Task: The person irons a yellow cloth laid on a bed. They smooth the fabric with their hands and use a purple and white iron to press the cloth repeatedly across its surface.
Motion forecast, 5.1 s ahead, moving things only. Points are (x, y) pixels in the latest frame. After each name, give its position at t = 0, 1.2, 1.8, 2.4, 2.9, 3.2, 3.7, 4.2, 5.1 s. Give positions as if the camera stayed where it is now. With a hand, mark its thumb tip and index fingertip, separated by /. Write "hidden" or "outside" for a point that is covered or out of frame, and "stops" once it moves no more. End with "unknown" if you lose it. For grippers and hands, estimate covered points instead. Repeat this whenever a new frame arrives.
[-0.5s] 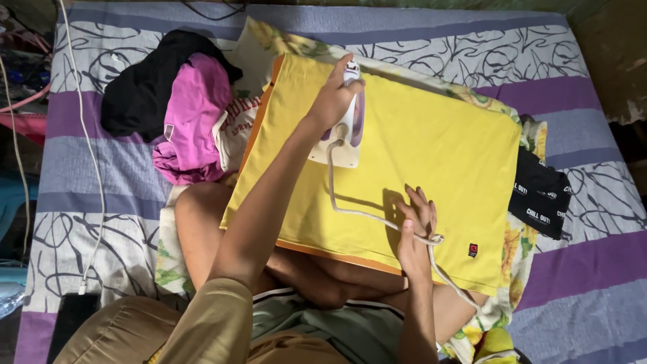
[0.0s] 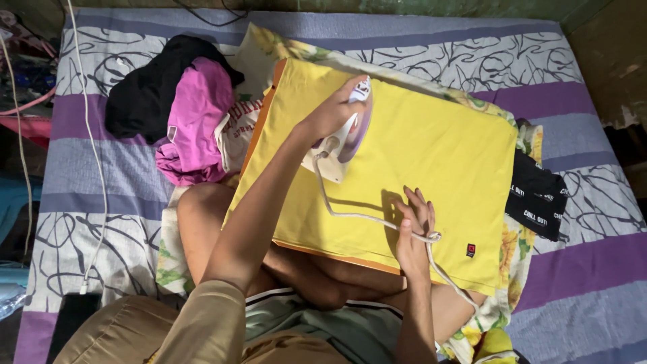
purple and white iron: (343, 129) (333, 214) (341, 235) (345, 195) (337, 197) (335, 221) (333, 214) (303, 181) (305, 212)
left hand: (365, 110)/(368, 79) (363, 205)/(379, 174) (370, 234)/(386, 194) (379, 180)/(372, 139) (365, 181)/(360, 144) (365, 212)/(367, 171) (360, 206)/(362, 166) (325, 160)/(318, 125) (323, 196)/(317, 157)
right hand: (409, 221)/(390, 203) (416, 229)/(402, 190) stops

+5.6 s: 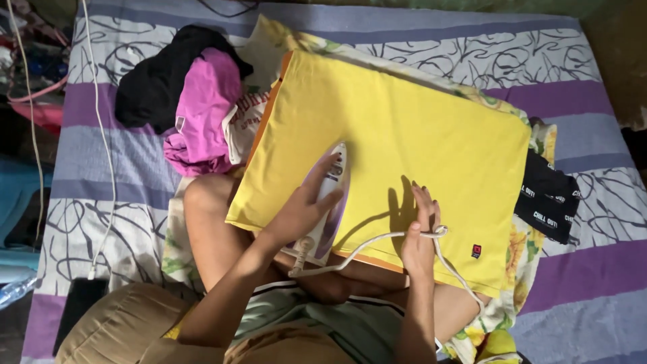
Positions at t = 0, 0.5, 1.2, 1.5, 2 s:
purple and white iron: (322, 205) (293, 191) (335, 197) (336, 193) (305, 197)
left hand: (343, 192)/(339, 152) (308, 176)/(301, 137) (354, 182)/(344, 144) (355, 177)/(347, 140) (321, 180)/(308, 141)

